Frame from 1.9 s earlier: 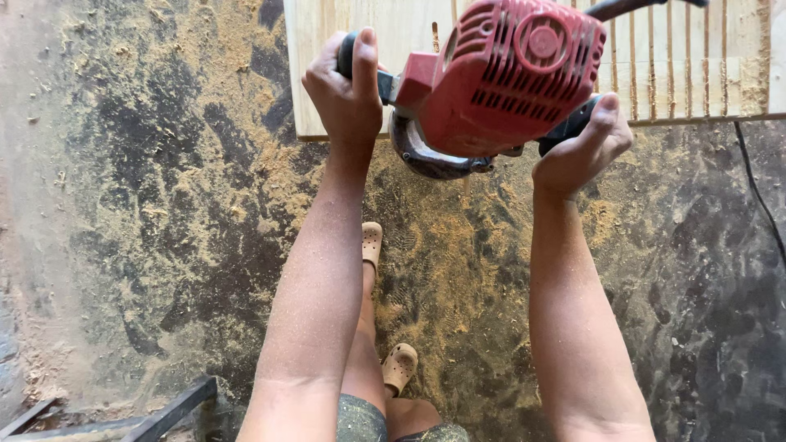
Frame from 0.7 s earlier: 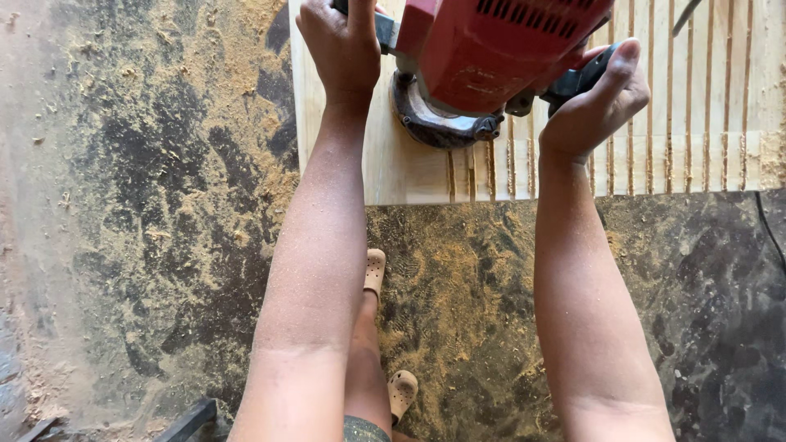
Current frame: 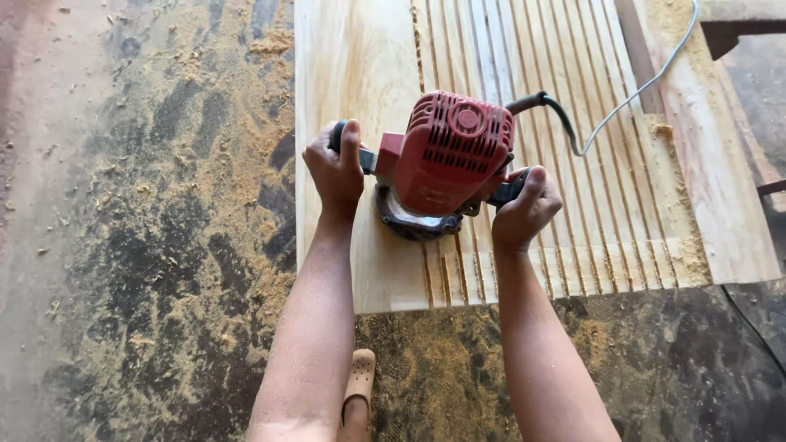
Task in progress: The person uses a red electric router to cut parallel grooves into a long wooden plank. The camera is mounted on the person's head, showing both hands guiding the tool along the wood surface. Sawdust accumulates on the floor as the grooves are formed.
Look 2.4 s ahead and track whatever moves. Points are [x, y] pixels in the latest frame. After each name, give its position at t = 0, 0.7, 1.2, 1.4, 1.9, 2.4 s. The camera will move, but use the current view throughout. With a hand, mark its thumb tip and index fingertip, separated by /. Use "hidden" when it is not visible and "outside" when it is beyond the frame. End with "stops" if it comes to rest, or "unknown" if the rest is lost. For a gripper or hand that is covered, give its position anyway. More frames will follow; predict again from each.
red electric router: [440, 162] [438, 107] [439, 76] [438, 60] [433, 43] [428, 40]
left hand: [352, 122]/[360, 140] [348, 64]/[356, 88] [348, 33]/[356, 58] [346, 19]/[354, 45] [343, 1]/[353, 32] outside/[349, 30]
right hand: [545, 171]/[511, 184] [536, 113]/[504, 134] [531, 83]/[501, 105] [529, 68]/[500, 93] [524, 53]/[497, 79] [519, 43]/[493, 69]

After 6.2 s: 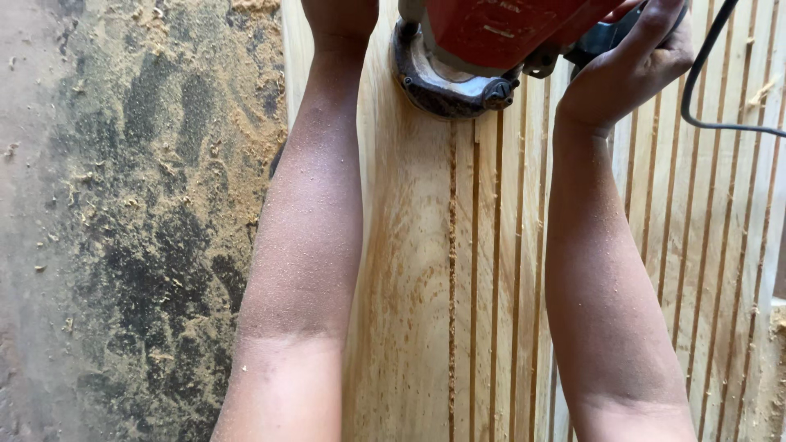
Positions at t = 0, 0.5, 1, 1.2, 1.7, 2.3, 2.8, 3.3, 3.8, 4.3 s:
red electric router: [485, 25] outside outside outside outside outside outside outside outside outside
right hand: [669, 10]/[621, 22] outside outside outside outside outside outside outside outside outside

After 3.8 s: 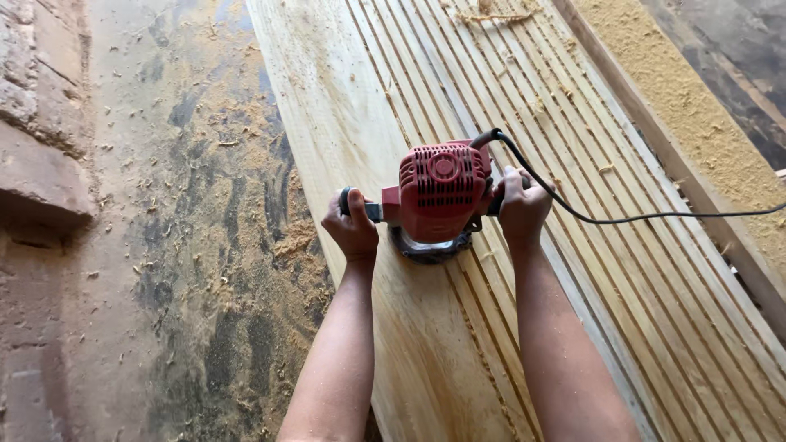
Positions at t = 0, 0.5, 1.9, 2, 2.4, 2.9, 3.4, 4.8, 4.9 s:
red electric router: [438, 198] [426, 171] [396, 102] [393, 98] [385, 78] [371, 47] [365, 32] [345, 9] [344, 6]
left hand: [353, 189]/[363, 199] [343, 163]/[354, 173] [317, 94]/[328, 107] [315, 89]/[326, 102] [307, 68]/[319, 83] [294, 37]/[306, 56] [289, 23]/[300, 40] outside/[289, 18] outside/[288, 15]
right hand: [511, 167]/[500, 187] [495, 140]/[486, 158] [459, 72]/[452, 93] [457, 67]/[449, 88] [446, 48]/[439, 69] [428, 19]/[424, 40] [422, 4]/[417, 25] outside/[399, 2] outside

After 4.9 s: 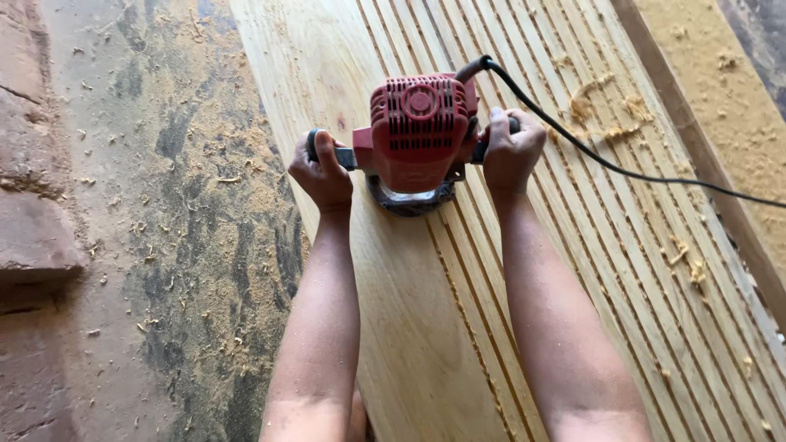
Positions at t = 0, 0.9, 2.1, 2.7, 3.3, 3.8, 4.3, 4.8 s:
red electric router: [415, 142] [393, 72] outside outside outside outside outside outside
left hand: [320, 131]/[334, 145] [296, 59]/[310, 74] outside outside outside outside outside outside
right hand: [499, 109]/[488, 132] [471, 38]/[461, 62] outside outside outside outside outside outside

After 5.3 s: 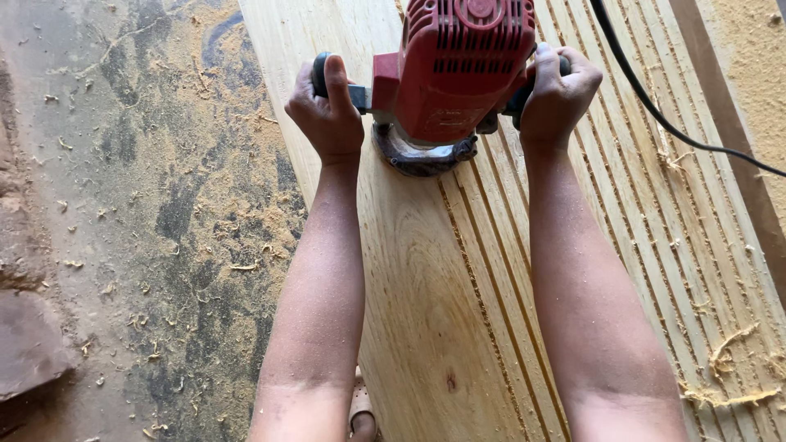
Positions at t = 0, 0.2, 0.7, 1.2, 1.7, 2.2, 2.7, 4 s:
red electric router: [454, 76] [452, 62] [439, 31] [419, 6] outside outside outside outside
left hand: [330, 56]/[344, 78] [327, 43]/[339, 67] [312, 8]/[328, 30] outside/[316, 11] outside outside outside outside
right hand: [547, 46]/[531, 72] [544, 33]/[528, 59] outside/[516, 31] outside/[502, 6] outside outside outside outside

